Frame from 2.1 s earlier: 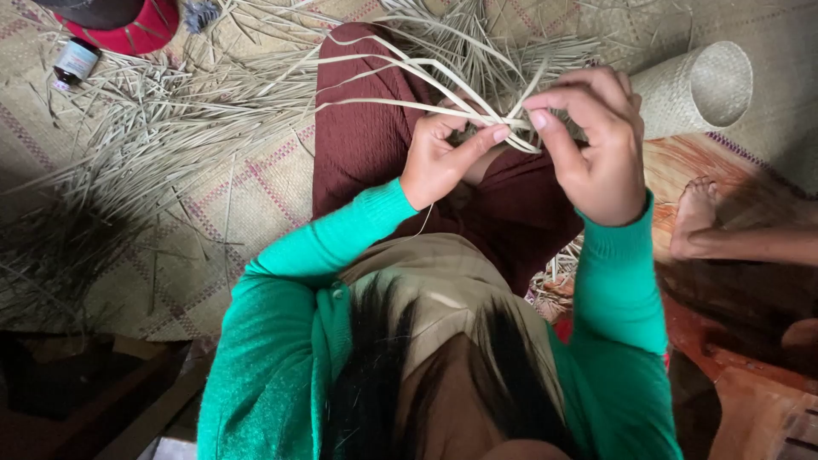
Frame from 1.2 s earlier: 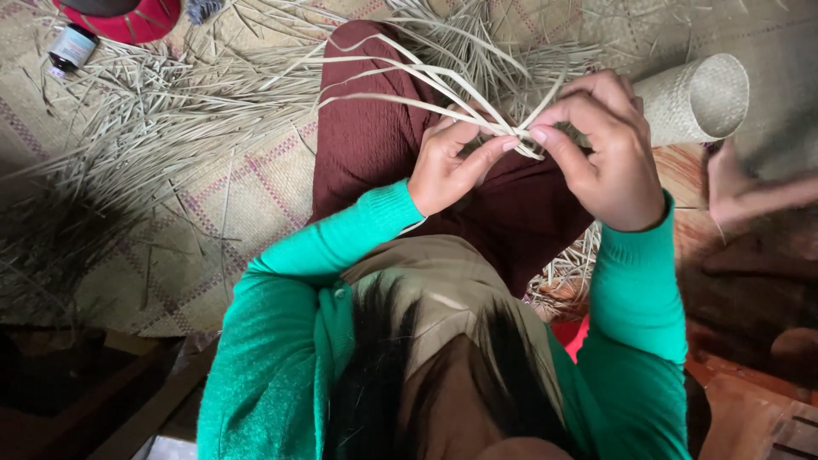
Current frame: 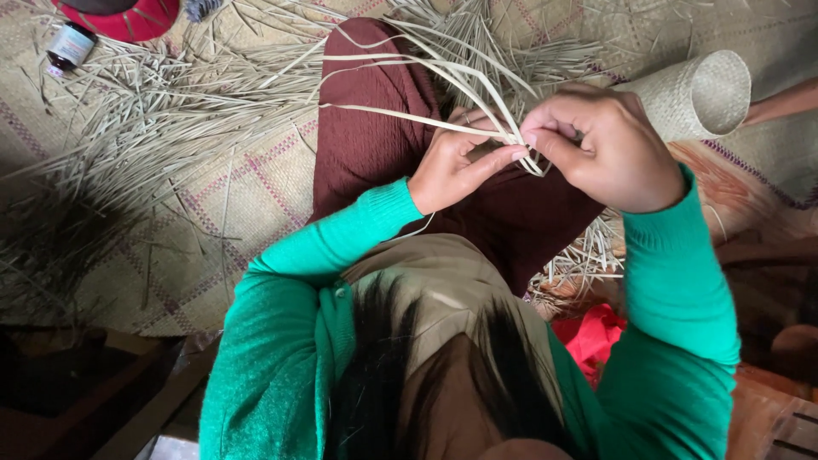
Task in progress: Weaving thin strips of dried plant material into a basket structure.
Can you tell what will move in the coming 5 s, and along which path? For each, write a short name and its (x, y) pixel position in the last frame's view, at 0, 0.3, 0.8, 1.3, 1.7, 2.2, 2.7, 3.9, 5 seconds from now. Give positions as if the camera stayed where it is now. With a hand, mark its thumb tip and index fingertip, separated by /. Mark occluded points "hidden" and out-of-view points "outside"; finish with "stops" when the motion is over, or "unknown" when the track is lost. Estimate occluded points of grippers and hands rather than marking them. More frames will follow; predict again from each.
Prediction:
bunch of interwoven dried plant strips: (519, 141) (518, 141) (516, 142) (516, 138) (504, 117) (500, 105) (497, 94) (481, 94) (498, 109)
left hand: (519, 159)/(523, 146) (516, 158)/(520, 144) (515, 157)/(517, 147) (512, 147)/(511, 143) (495, 126)/(502, 119) (494, 115)/(497, 110) (488, 101)/(495, 95) (472, 99)/(479, 95) (498, 115)/(496, 112)
right hand: (539, 138)/(532, 135) (542, 139)/(534, 140) (538, 141)/(529, 137) (543, 113)/(531, 103) (548, 122)/(548, 107) (557, 139)/(562, 137) (508, 161)/(513, 151) (694, 136)/(684, 120) (518, 116)/(518, 119)

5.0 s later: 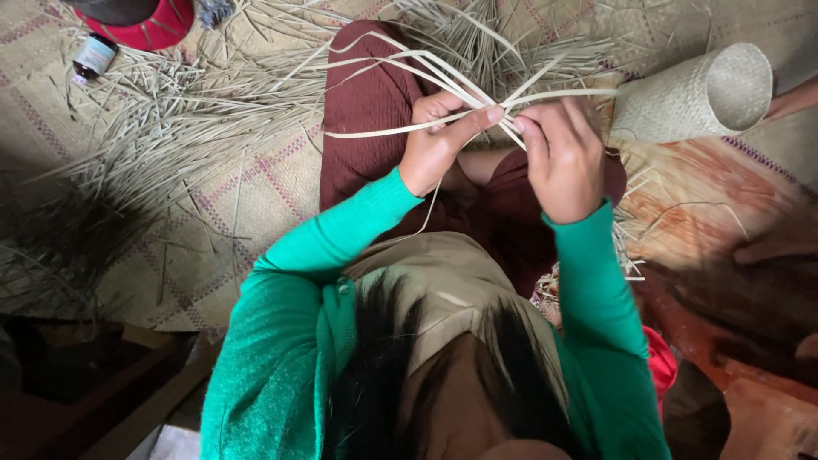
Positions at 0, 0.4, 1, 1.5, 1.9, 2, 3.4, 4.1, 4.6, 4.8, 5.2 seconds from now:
bunch of interwoven dried plant strips: (500, 110) (500, 113) (502, 126) (502, 132) (489, 128) (482, 123) (494, 145) (479, 136) (476, 122) (477, 117) (486, 120)
left hand: (500, 115)/(498, 112) (502, 119)/(500, 118) (500, 138)/(499, 132) (503, 146)/(510, 123) (493, 145)/(496, 127) (488, 141)/(492, 127) (489, 154)/(493, 145) (483, 152)/(487, 134) (476, 136)/(481, 117) (478, 129)/(481, 119) (482, 130)/(487, 123)
right hand: (519, 116)/(520, 119) (508, 143)/(516, 138) (535, 118)/(531, 100) (506, 109)/(483, 104) (464, 107)/(470, 102) (466, 107)/(471, 102) (536, 129)/(537, 120) (475, 131)/(456, 125) (445, 111)/(445, 106) (494, 104)/(490, 85) (517, 138)/(512, 137)

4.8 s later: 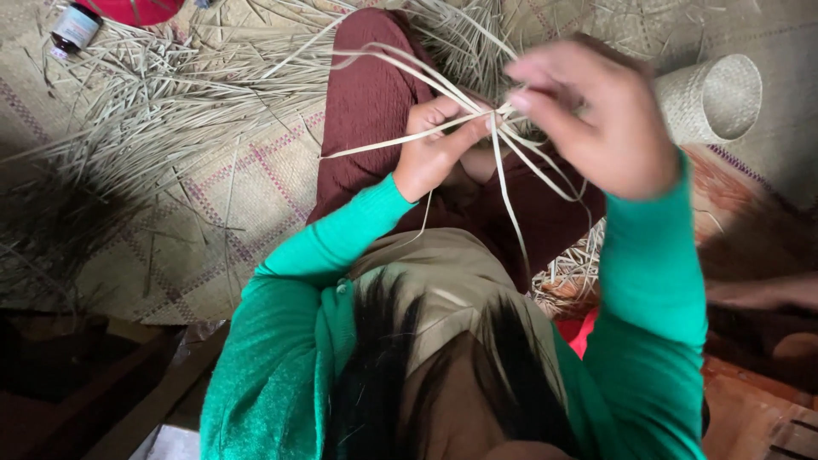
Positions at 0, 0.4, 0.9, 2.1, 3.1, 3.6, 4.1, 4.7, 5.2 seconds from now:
bunch of interwoven dried plant strips: (493, 115) (502, 118) (502, 124) (499, 124) (495, 117) (496, 123) (497, 126) (495, 123) (511, 142)
left hand: (491, 127)/(494, 117) (497, 128)/(502, 121) (498, 134)/(503, 126) (497, 135)/(499, 124) (494, 127)/(497, 119) (496, 131)/(500, 125) (497, 136)/(500, 128) (498, 131)/(499, 126) (505, 151)/(510, 144)
right hand: (514, 102)/(512, 83) (532, 138)/(527, 137) (528, 145)/(522, 141) (539, 119)/(539, 91) (488, 199)/(501, 136) (499, 199)/(511, 132) (498, 204)/(508, 136) (544, 174)/(532, 152) (529, 150)/(536, 139)

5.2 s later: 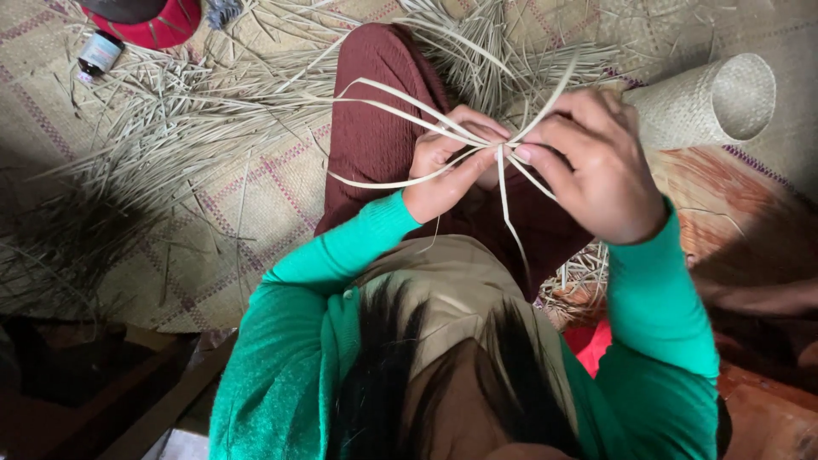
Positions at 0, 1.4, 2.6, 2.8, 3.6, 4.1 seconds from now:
bunch of interwoven dried plant strips: (504, 146) (484, 118) (490, 126) (487, 124) (482, 115) (465, 86)
single dried plant strip: hidden (444, 98) (465, 108) (458, 124) (444, 152) (468, 129)
left hand: (499, 154)/(503, 148) (500, 147)/(504, 132) (490, 130)/(494, 124) (485, 134)/(490, 125) (477, 119)/(485, 116) (461, 95)/(459, 95)
right hand: (522, 153)/(528, 142) (493, 120)/(504, 128) (526, 119)/(522, 114) (508, 145)/(526, 131) (497, 149)/(507, 149) (571, 204)/(576, 190)

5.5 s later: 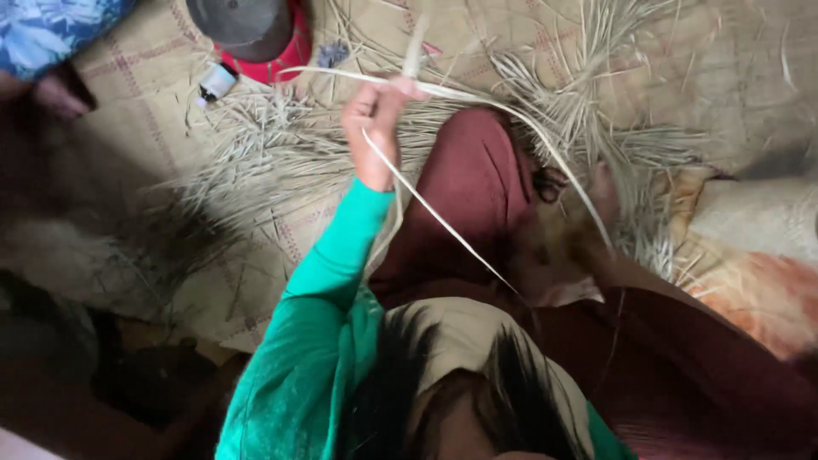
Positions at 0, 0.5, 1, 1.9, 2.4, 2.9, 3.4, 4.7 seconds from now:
bunch of interwoven dried plant strips: (409, 87) (402, 84) (378, 147) (463, 167) (457, 170) (457, 166) (460, 180) (462, 165)
single dried plant strip: hidden hidden hidden (705, 61) (644, 55) stops
left hand: (406, 83)/(411, 90) (411, 81)/(412, 90) (385, 145)/(378, 146) (462, 173)/(466, 175) (458, 180)/(458, 170) (460, 171)/(452, 170) (466, 184)/(461, 181) (467, 174)/(463, 166)

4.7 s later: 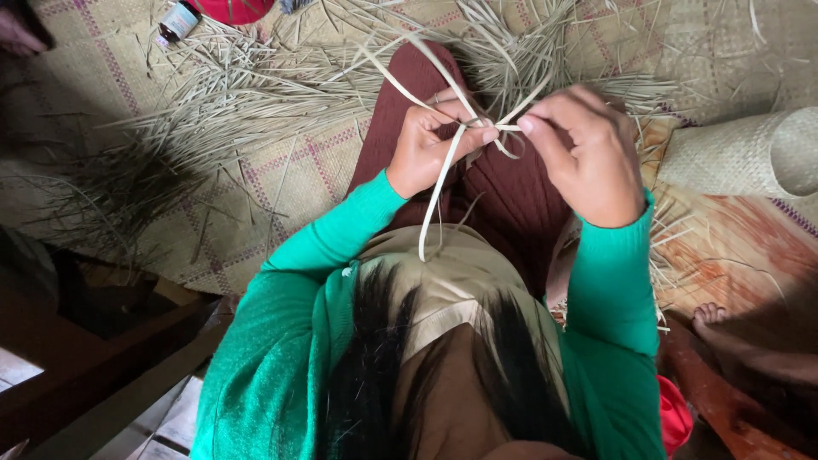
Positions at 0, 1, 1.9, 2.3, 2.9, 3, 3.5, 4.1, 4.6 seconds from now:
bunch of interwoven dried plant strips: (491, 128) (488, 121) (489, 126) (492, 130) (496, 139) stops
left hand: (492, 139)/(490, 130) (487, 130)/(488, 124) (492, 136)/(493, 131) (496, 141)/(497, 137) (496, 147)/(496, 151) (500, 152)/(496, 154) (495, 150)/(498, 144) (494, 152)/(495, 151) (492, 152)/(498, 150)
right hand: (525, 120)/(532, 120) (511, 112)/(527, 102) (507, 121)/(502, 124) (510, 122)/(499, 128) (513, 117)/(506, 121) (495, 105)/(496, 104) (490, 110)/(490, 111) (535, 130)/(531, 135) (518, 142)/(488, 114)

